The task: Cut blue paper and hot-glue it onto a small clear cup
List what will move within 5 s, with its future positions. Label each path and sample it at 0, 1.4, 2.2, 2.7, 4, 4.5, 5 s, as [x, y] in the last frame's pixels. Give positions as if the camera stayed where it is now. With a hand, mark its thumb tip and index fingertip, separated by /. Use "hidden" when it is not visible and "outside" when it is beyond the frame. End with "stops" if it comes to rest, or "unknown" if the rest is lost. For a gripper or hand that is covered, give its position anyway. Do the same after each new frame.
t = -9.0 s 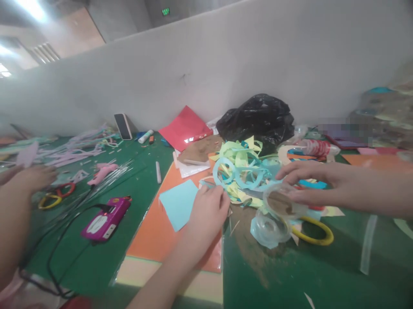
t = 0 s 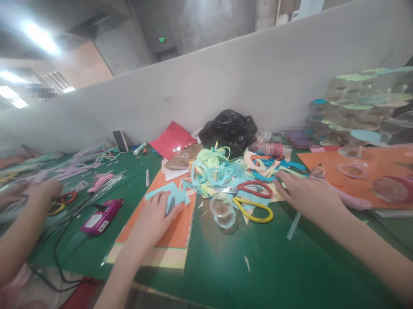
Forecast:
light blue paper square: [165, 196] [233, 305] outside [262, 296] [219, 169] [221, 163] [213, 162]
left hand: [177, 203]/[171, 196] [212, 263]/[215, 277] [252, 291]/[253, 302] [256, 293]/[253, 298] [212, 160]/[208, 167] [215, 161]/[213, 168] [206, 160]/[205, 166]

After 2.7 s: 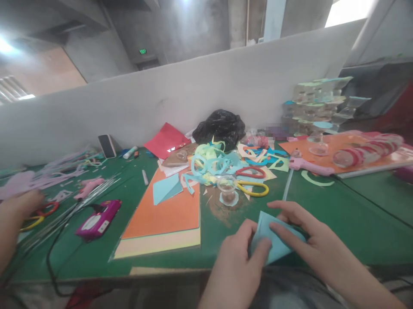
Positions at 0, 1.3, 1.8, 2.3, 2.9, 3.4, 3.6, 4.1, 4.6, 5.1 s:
light blue paper square: [274, 238] [222, 153] [223, 149] [215, 149] [227, 146] [231, 145] [228, 148] [218, 149] [219, 150] [220, 147]
left hand: [269, 240]/[266, 249] [214, 149]/[210, 156] [215, 150]/[214, 157] [207, 150]/[207, 156] [224, 153]/[220, 155] [225, 155]/[220, 160] [222, 156]/[221, 161] [219, 154]/[216, 154] [219, 154]/[218, 153] [216, 154]/[219, 155]
right hand: [273, 223]/[268, 214] [234, 148]/[237, 151] [213, 157]/[222, 164] [240, 132]/[241, 143] [228, 147]/[232, 155] [231, 143]/[237, 153] [229, 149]/[234, 155] [227, 154]/[225, 154] [231, 158]/[223, 156] [230, 153]/[228, 155]

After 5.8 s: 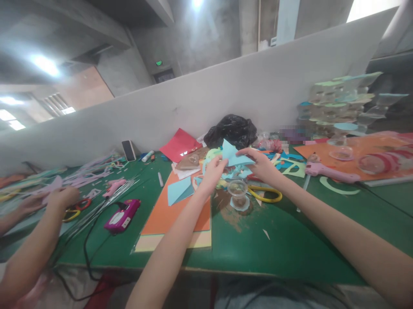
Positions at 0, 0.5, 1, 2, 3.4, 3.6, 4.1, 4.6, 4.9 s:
right hand: [243, 163]/[237, 157] [239, 157]/[238, 158] [236, 159]/[239, 155] [238, 157]/[238, 157] [232, 162]/[236, 163] [231, 161]/[238, 166] [233, 157]/[239, 163] [235, 158]/[237, 168] [233, 159]/[237, 169]

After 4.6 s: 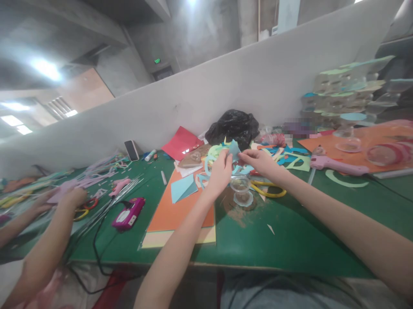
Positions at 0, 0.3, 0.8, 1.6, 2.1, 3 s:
light blue paper square: [234, 149] [234, 150] [239, 152] [243, 149] [242, 147] [245, 142]
right hand: [237, 154]/[240, 164] [235, 155]/[240, 165] [239, 149]/[243, 155] [234, 160]/[235, 162] [239, 156]/[245, 160] [246, 146]/[249, 154]

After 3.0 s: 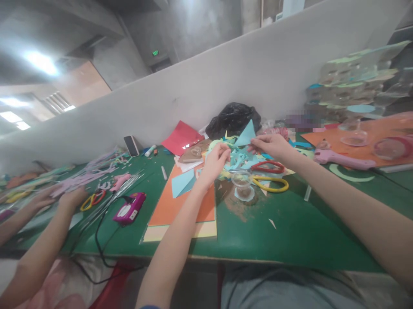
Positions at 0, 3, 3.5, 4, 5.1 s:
light blue paper square: [247, 136] hidden hidden [207, 145] [209, 143]
scissors with red and yellow handles: [260, 175] [254, 150] [254, 150] hidden [262, 146]
right hand: [248, 140]/[251, 149] [248, 153]/[252, 158] [250, 152]/[255, 157] unknown

